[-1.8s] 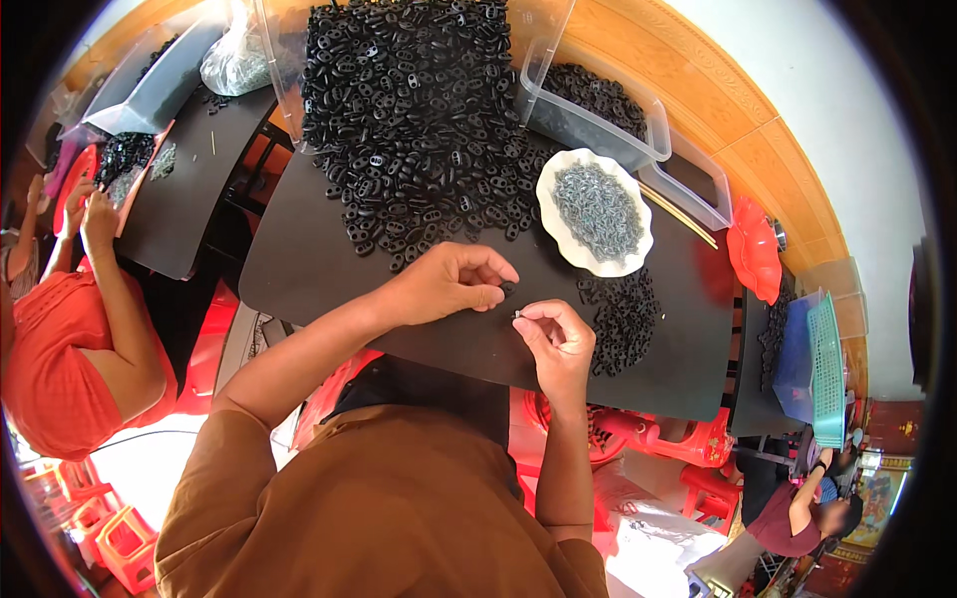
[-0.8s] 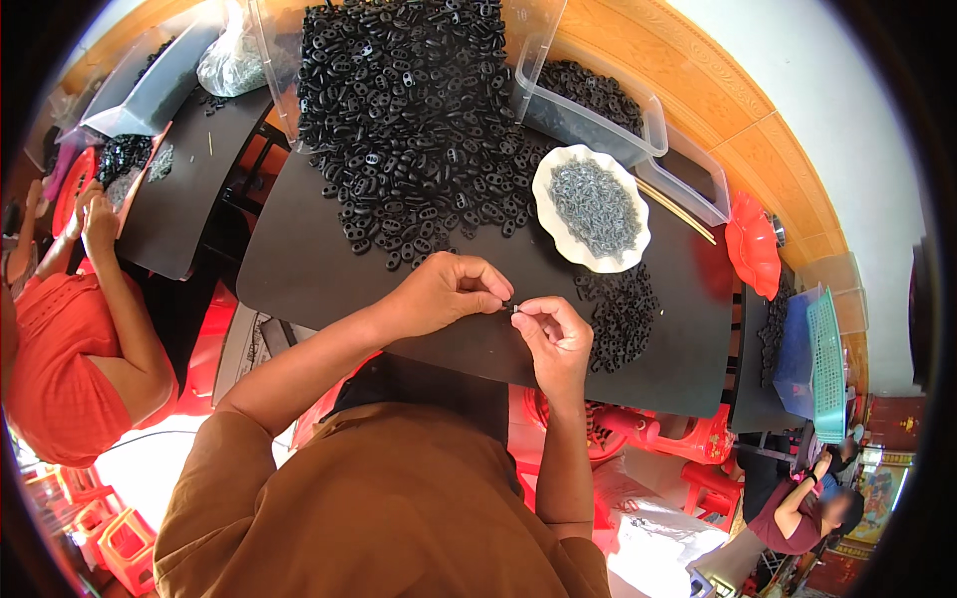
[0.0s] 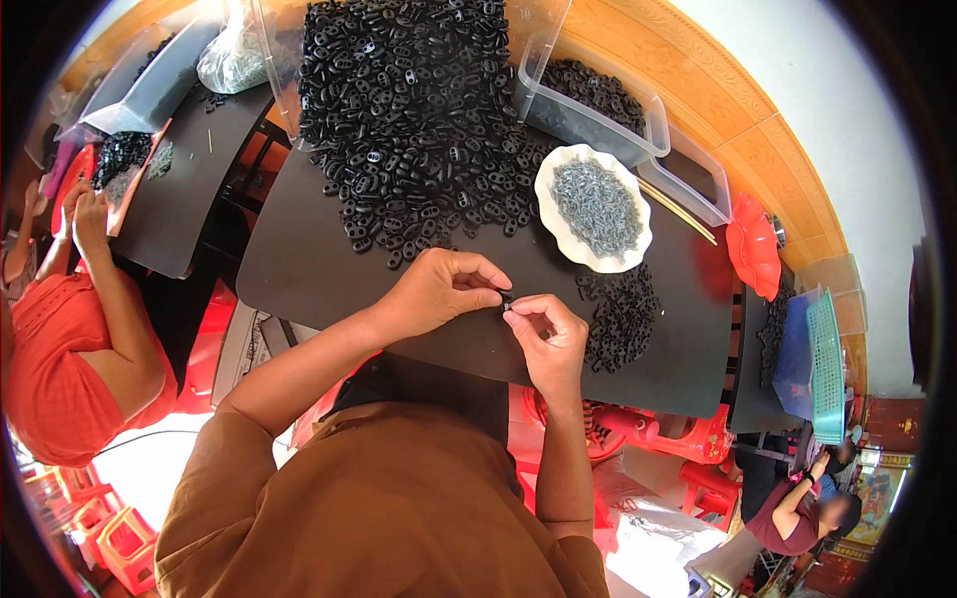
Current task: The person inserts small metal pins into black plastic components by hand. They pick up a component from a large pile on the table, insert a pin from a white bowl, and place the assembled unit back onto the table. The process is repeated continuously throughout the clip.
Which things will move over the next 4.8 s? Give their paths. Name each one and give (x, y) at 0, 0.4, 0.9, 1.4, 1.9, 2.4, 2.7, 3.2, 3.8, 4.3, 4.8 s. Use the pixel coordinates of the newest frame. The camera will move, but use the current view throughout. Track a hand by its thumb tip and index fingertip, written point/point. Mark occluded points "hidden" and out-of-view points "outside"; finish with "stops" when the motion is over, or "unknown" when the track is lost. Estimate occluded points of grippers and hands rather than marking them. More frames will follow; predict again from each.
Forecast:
black oval plastic shell: (504, 296) (506, 300) (508, 307) (512, 314) (515, 318) (513, 317) (516, 319) (516, 321) (517, 324) stops
small black plastic insert with pin: (507, 306) (505, 306) (508, 310) (512, 315) (515, 319) (514, 320) (516, 320) (516, 322) (517, 325) stops
left hand: (494, 297)/(503, 287) (495, 301)/(502, 293) (498, 310)/(507, 302) (502, 314)/(511, 306) (507, 317)/(516, 311) (503, 320)/(513, 306) (508, 318)/(514, 308) (505, 320)/(512, 311) (503, 320)/(509, 316) (507, 324)/(514, 319) (507, 325)/(515, 322)
right hand: (509, 312)/(515, 311) (507, 311)/(515, 313) (506, 315)/(520, 309) (509, 323)/(520, 311) (517, 326)/(526, 316) (517, 326)/(523, 317) (520, 327)/(526, 317) (522, 326)/(528, 317) (522, 330)/(530, 322) (525, 333)/(527, 329) (525, 334)/(526, 331)

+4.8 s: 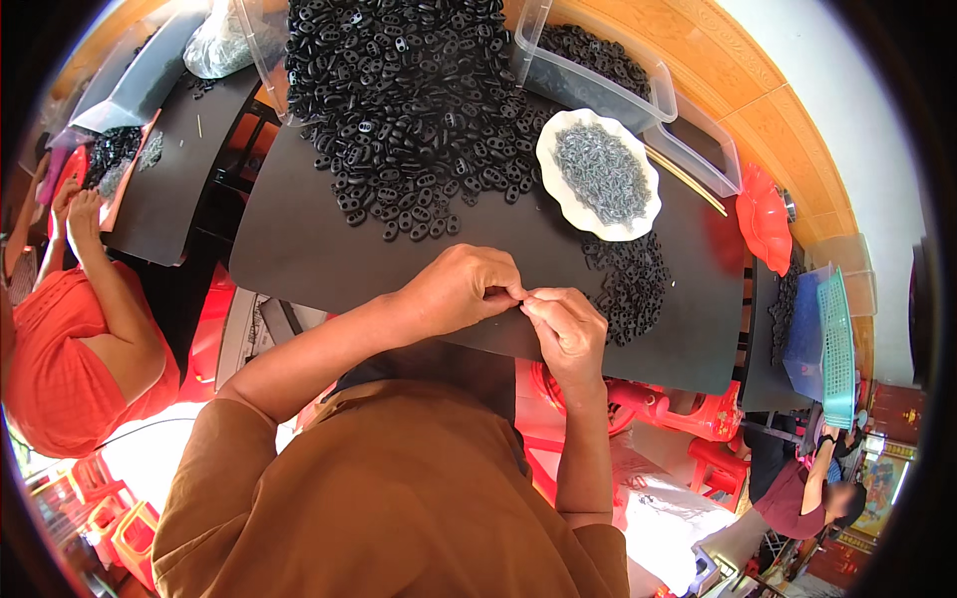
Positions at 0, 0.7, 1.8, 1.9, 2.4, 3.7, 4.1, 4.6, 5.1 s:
black oval plastic shell: (520, 303) (528, 275) (520, 288) (521, 287) (520, 286) (560, 238) hidden hidden hidden
small black plastic insert with pin: (520, 305) (529, 276) (522, 289) (522, 289) (522, 287) (562, 240) hidden hidden hidden
left hand: (511, 297)/(519, 294) (518, 267)/(525, 268) (512, 290)/(515, 287) (511, 288)/(513, 286) (515, 283)/(515, 279) (510, 268)/(523, 254) (504, 282)/(520, 265) (554, 219)/(555, 210) (587, 197)/(588, 198)
right hand: (530, 307)/(531, 303) (522, 291)/(534, 266) (518, 297)/(529, 283) (518, 295)/(530, 281) (512, 298)/(527, 277) (562, 249)/(567, 235) (653, 73)/(660, 61) (578, 311)/(586, 295) (615, 276)/(625, 267)

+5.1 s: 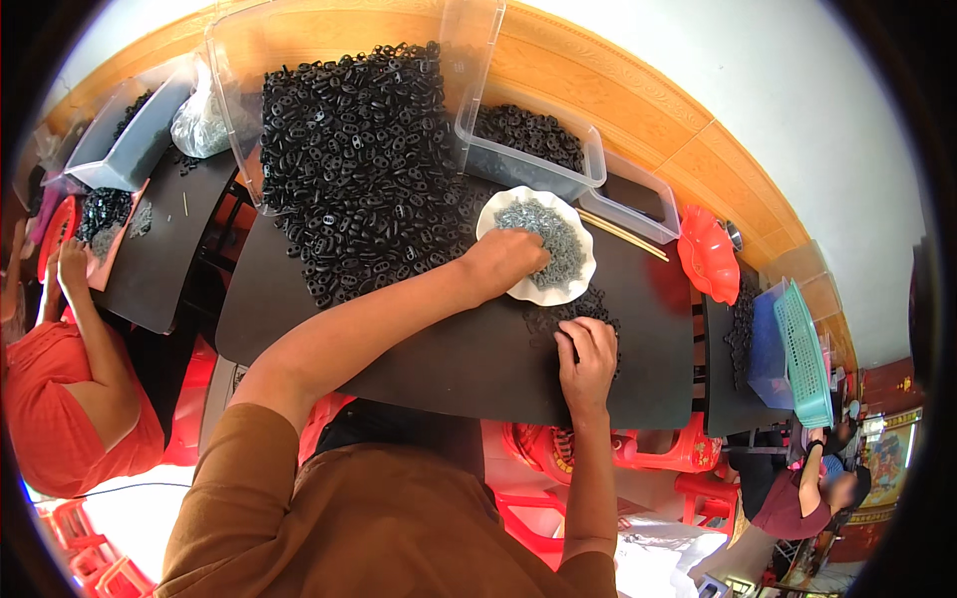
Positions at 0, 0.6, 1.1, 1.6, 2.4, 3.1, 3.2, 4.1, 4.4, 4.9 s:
small black plastic insert: hidden hidden hidden hidden (492, 341) (468, 340) (470, 335) (463, 347) (467, 345) (469, 340)
left hand: (528, 267)/(529, 267) (534, 253)/(529, 260) (475, 330)/(478, 326) (473, 343)/(477, 339) (451, 339)/(455, 338) (454, 340)/(460, 337) (452, 337)/(457, 335) (451, 346)/(451, 345) (454, 344)/(457, 341) (454, 335)/(457, 331)
right hand: (558, 335)/(566, 326) (552, 300)/(558, 291) (535, 327)/(543, 319) (530, 329)/(542, 318) (493, 340)/(499, 337) (469, 343)/(469, 331) (469, 341)/(471, 329) (465, 351)/(465, 347) (469, 348)/(471, 343) (468, 346)/(473, 341)

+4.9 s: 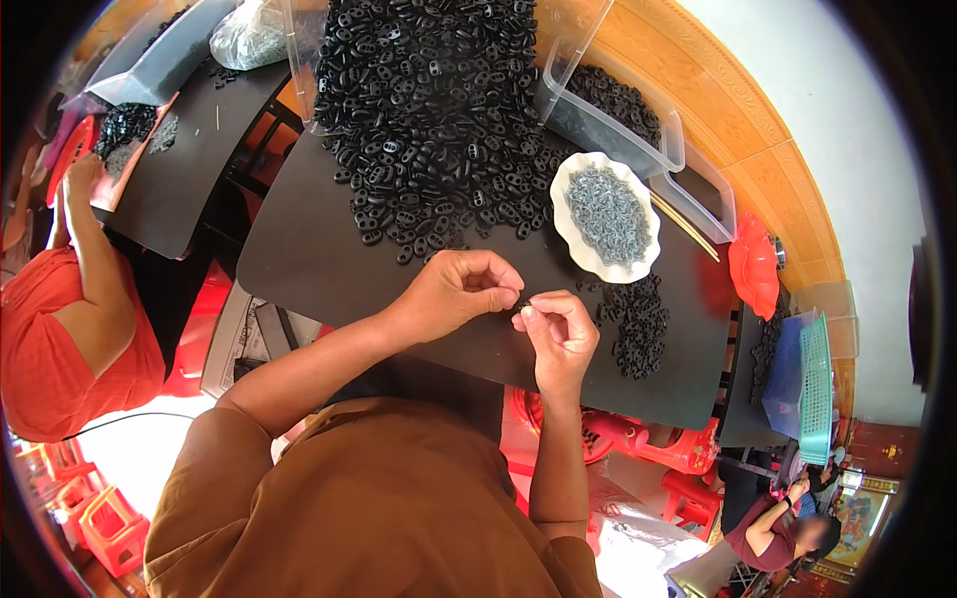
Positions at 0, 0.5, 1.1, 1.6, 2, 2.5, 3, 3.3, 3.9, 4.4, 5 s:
black oval plastic shell: hidden hidden hidden hidden hidden hidden hidden hidden (481, 282) (496, 287) (514, 293)
left hand: (514, 296)/(516, 292) (514, 299)/(519, 296) (513, 300)/(516, 296) (515, 306)/(521, 305) (520, 299)/(530, 284) (514, 320)/(523, 307) (440, 242)/(450, 231) (447, 241)/(458, 232) (468, 271)/(475, 265) (495, 306)/(508, 301) (510, 292)/(521, 283)

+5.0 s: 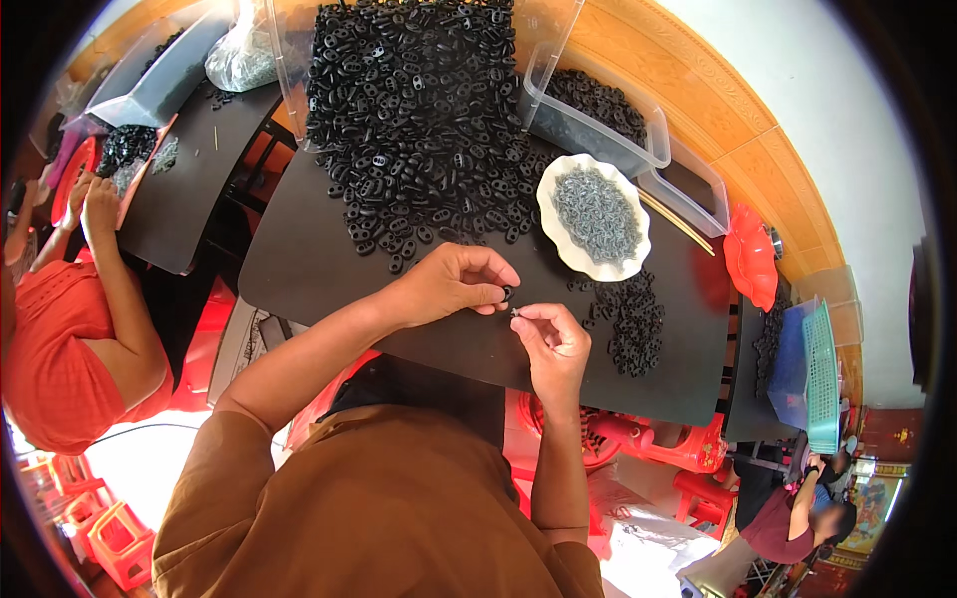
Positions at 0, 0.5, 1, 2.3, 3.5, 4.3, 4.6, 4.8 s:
black oval plastic shell: (505, 296) (503, 293) (508, 302) (506, 308) (500, 321) (507, 318) (508, 306) (508, 307)
left hand: (501, 295)/(512, 285) (496, 299)/(508, 287) (495, 299)/(504, 293) (495, 307)/(504, 302) (490, 320)/(494, 317) (493, 312)/(499, 308) (498, 301)/(503, 294) (499, 299)/(505, 297)
right hand: (516, 320)/(521, 314) (508, 318)/(515, 315) (504, 314)/(522, 304) (504, 318)/(517, 310) (510, 327)/(510, 322) (514, 325)/(517, 317) (497, 322)/(512, 294) (501, 321)/(513, 297)

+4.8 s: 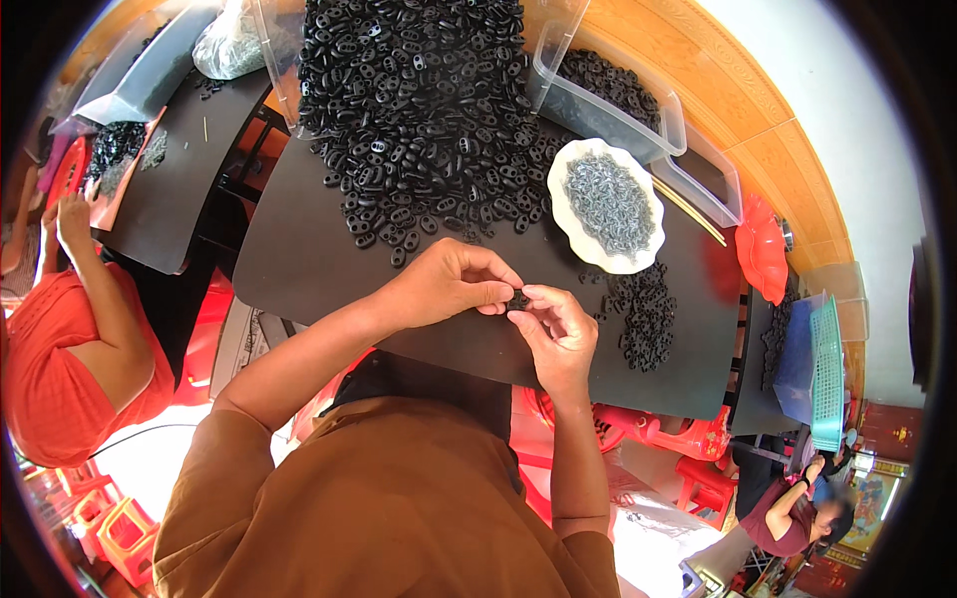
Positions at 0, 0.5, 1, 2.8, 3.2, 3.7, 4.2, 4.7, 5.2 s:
left hand: (508, 292)/(515, 290) (504, 305)/(507, 307) (508, 301)/(509, 306) (503, 316)/(517, 301) (584, 223)/(588, 219) (584, 222)/(587, 225) (591, 213)/(596, 213) stops
right hand: (509, 315)/(523, 290) (507, 317)/(520, 306) (506, 318)/(520, 303) (641, 243)/(647, 249) (581, 291)/(588, 276) (581, 299)/(586, 291) (583, 303)/(582, 289) stops

